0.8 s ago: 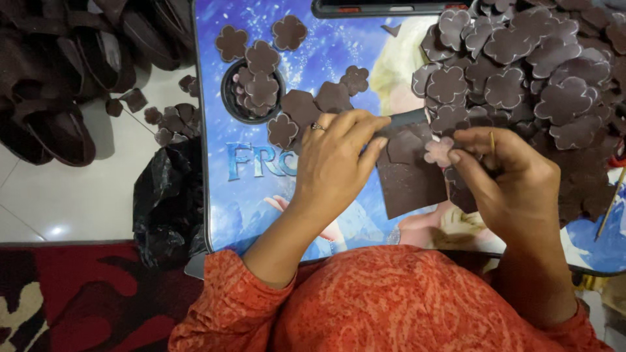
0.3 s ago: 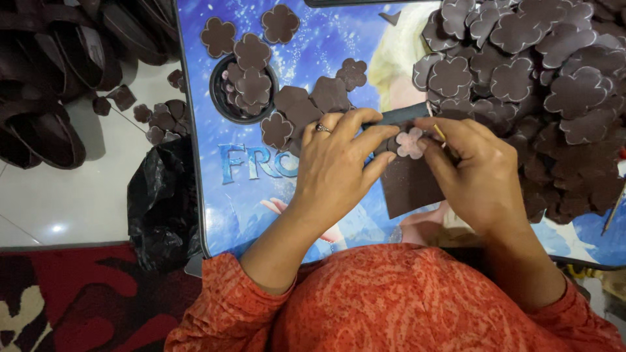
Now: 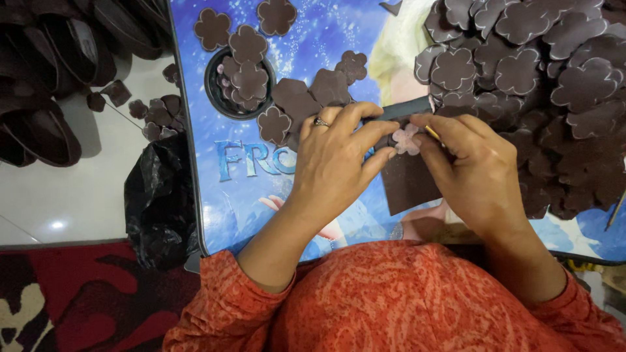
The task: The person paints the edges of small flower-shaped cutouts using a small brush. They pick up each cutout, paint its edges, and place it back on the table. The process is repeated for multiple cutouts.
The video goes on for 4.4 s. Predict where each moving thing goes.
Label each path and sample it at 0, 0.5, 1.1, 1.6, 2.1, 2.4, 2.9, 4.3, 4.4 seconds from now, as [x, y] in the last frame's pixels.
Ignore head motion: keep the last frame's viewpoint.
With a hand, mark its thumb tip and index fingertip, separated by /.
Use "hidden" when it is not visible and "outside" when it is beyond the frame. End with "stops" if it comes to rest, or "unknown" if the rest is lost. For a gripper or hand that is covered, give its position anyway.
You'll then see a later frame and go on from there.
thin yellow-handled brush: [433, 134] [479, 135] [440, 143] [440, 143] [441, 144] [440, 144] [441, 144] [438, 151] [436, 152]
left hand: [391, 155]/[392, 128] [395, 157]/[392, 131] [393, 159]/[388, 132] [387, 152]/[388, 133] [389, 148]/[387, 134] [391, 145]/[386, 132] [391, 144]/[387, 133] [388, 178]/[397, 144] [389, 179]/[396, 146]
right hand: [421, 139]/[421, 118] [451, 135]/[458, 118] [423, 147]/[425, 127] [423, 146]/[424, 128] [421, 147]/[424, 130] [420, 147]/[425, 130] [420, 146]/[424, 129] [428, 141]/[422, 146] [426, 143]/[418, 145]

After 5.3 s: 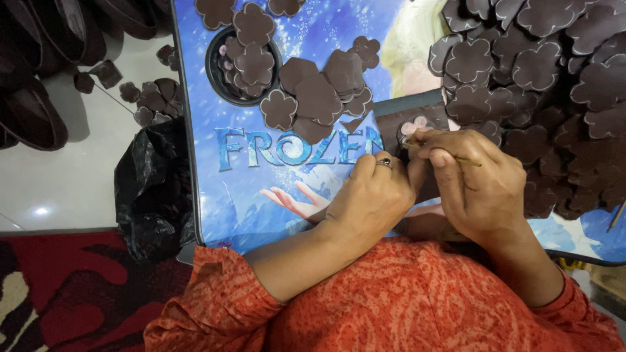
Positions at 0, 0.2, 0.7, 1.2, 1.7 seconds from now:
thin yellow-handled brush: [447, 154] [446, 155] [450, 138] stops
left hand: [400, 173]/[406, 158] [399, 174]/[403, 158] [401, 176]/[406, 141] [396, 177]/[400, 147] [394, 171]/[406, 139]
right hand: [432, 146]/[430, 146] [431, 146]/[428, 150] [447, 126]/[436, 132] [445, 130]/[439, 139] [450, 124]/[441, 129]

